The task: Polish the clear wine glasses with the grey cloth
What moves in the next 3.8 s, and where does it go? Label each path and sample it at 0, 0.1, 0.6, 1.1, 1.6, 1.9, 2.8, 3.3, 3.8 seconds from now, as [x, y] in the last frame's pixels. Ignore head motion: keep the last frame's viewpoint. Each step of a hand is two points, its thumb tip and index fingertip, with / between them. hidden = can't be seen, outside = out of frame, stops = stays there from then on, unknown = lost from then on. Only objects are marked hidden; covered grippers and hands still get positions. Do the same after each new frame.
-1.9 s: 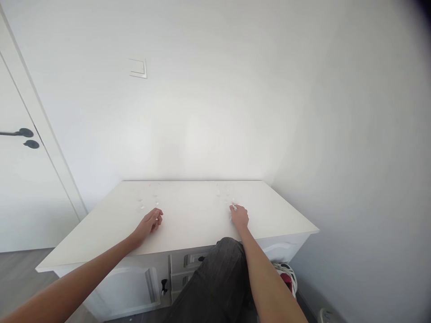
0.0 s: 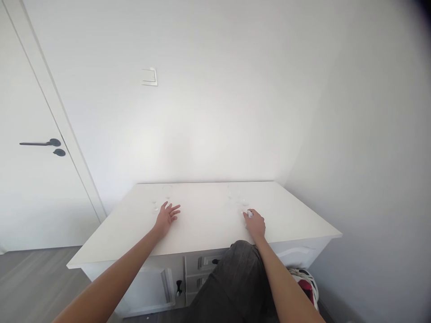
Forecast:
grey cloth: [250, 214] [250, 214] [251, 217] [232, 214] [203, 209] [199, 207] [201, 205] [201, 204] [197, 203]
clear wine glass: [168, 196] [168, 196] [178, 196] [187, 211] [187, 209] [187, 209] [194, 200] stops
left hand: [172, 204]/[168, 201] [173, 202]/[167, 199] [174, 199]/[177, 196] [190, 210]/[192, 206] [186, 206]/[187, 204] [188, 207]/[188, 203] [196, 200]/[196, 194] stops
right hand: [246, 213]/[248, 212] [246, 213]/[248, 212] [249, 217]/[250, 222] [229, 210]/[229, 209] [203, 209]/[202, 206] [199, 209]/[197, 207] [202, 202]/[204, 203] [205, 201]/[206, 204] [200, 203]/[197, 204]

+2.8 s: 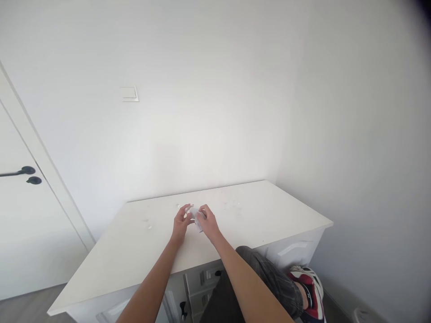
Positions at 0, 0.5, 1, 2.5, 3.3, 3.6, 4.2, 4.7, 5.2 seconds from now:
right hand: [197, 214]/[199, 214] [200, 212]/[202, 215] [195, 215]/[192, 217] [197, 224]/[193, 214] [197, 223]/[193, 214] [197, 218]/[196, 216] [196, 220]/[195, 212] [195, 222]/[197, 205] [200, 210]/[201, 220]

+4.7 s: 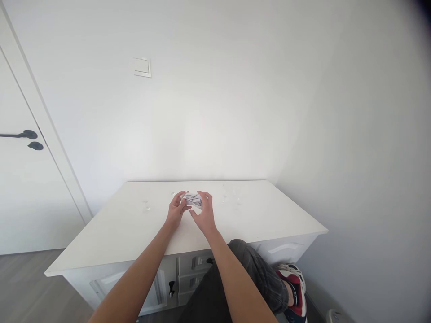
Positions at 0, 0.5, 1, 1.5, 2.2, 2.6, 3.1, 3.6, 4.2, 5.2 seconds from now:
grey cloth: [193, 200] [194, 203] [194, 200] [194, 203] [194, 202] [195, 202] [207, 197] [196, 206] [196, 197] [195, 198]
clear wine glass: [185, 198] [186, 199] [185, 198] [186, 199] [186, 199] [188, 199] [198, 198] [187, 213] [192, 207] [190, 210]
left hand: [185, 199]/[185, 192] [188, 201]/[189, 194] [185, 199]/[186, 193] [188, 200]/[188, 194] [187, 200]/[188, 194] [190, 202]/[190, 195] [194, 207]/[196, 204] [187, 203]/[196, 212] [191, 204]/[196, 205] [190, 205]/[191, 211]
right hand: [194, 209]/[198, 194] [201, 199]/[200, 209] [198, 208]/[199, 197] [199, 202]/[198, 208] [197, 205]/[195, 202] [192, 204]/[190, 204] [207, 197]/[208, 200] [199, 201]/[199, 205] [200, 205]/[199, 199] [192, 205]/[195, 193]

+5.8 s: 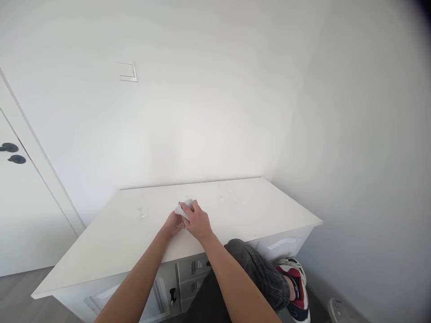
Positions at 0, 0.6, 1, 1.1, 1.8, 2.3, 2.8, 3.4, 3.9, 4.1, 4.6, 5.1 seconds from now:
grey cloth: [183, 208] [182, 210] [191, 204] [189, 204] [182, 209] [189, 205] [189, 203] [191, 203] [189, 203] [184, 207] [187, 206] [189, 203]

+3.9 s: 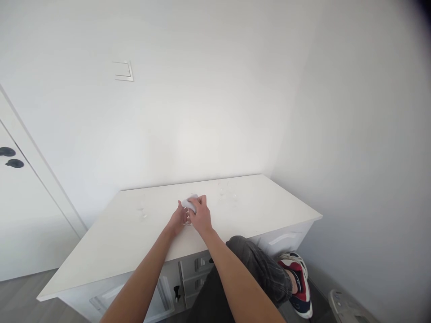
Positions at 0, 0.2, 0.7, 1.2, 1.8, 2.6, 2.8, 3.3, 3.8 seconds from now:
grey cloth: [190, 203] [185, 207] [188, 206] [190, 203] [184, 210] [191, 209] [190, 212] [190, 208] [190, 208]
clear wine glass: [187, 212] [185, 213] [185, 214] [187, 213] [184, 212] [181, 204] [182, 204] stops
left hand: [187, 204]/[192, 208] [187, 204]/[190, 211] [181, 201]/[190, 209] [184, 201]/[191, 209] [185, 202]/[189, 201] [174, 200]/[182, 193] [175, 201]/[183, 196] [182, 202]/[185, 197] [181, 201]/[187, 196]
right hand: [191, 211]/[187, 204] [187, 213]/[185, 205] [189, 210]/[189, 204] [189, 209]/[189, 204] [187, 212]/[186, 206] [188, 210]/[192, 207] [193, 201]/[188, 208] [187, 213]/[191, 212] [187, 212]/[188, 212]

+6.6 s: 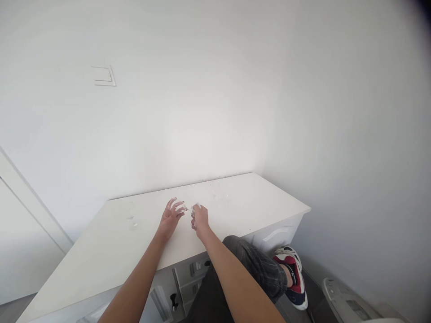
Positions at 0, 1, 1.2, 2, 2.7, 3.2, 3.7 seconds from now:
grey cloth: [194, 214] [199, 204] [194, 207] [186, 210] [196, 214] stops
left hand: [175, 209]/[176, 199] [175, 211]/[176, 200] [172, 209]/[178, 205] [173, 205]/[176, 214] [174, 205]/[180, 207] [174, 208]/[181, 203] [169, 206]/[181, 203]

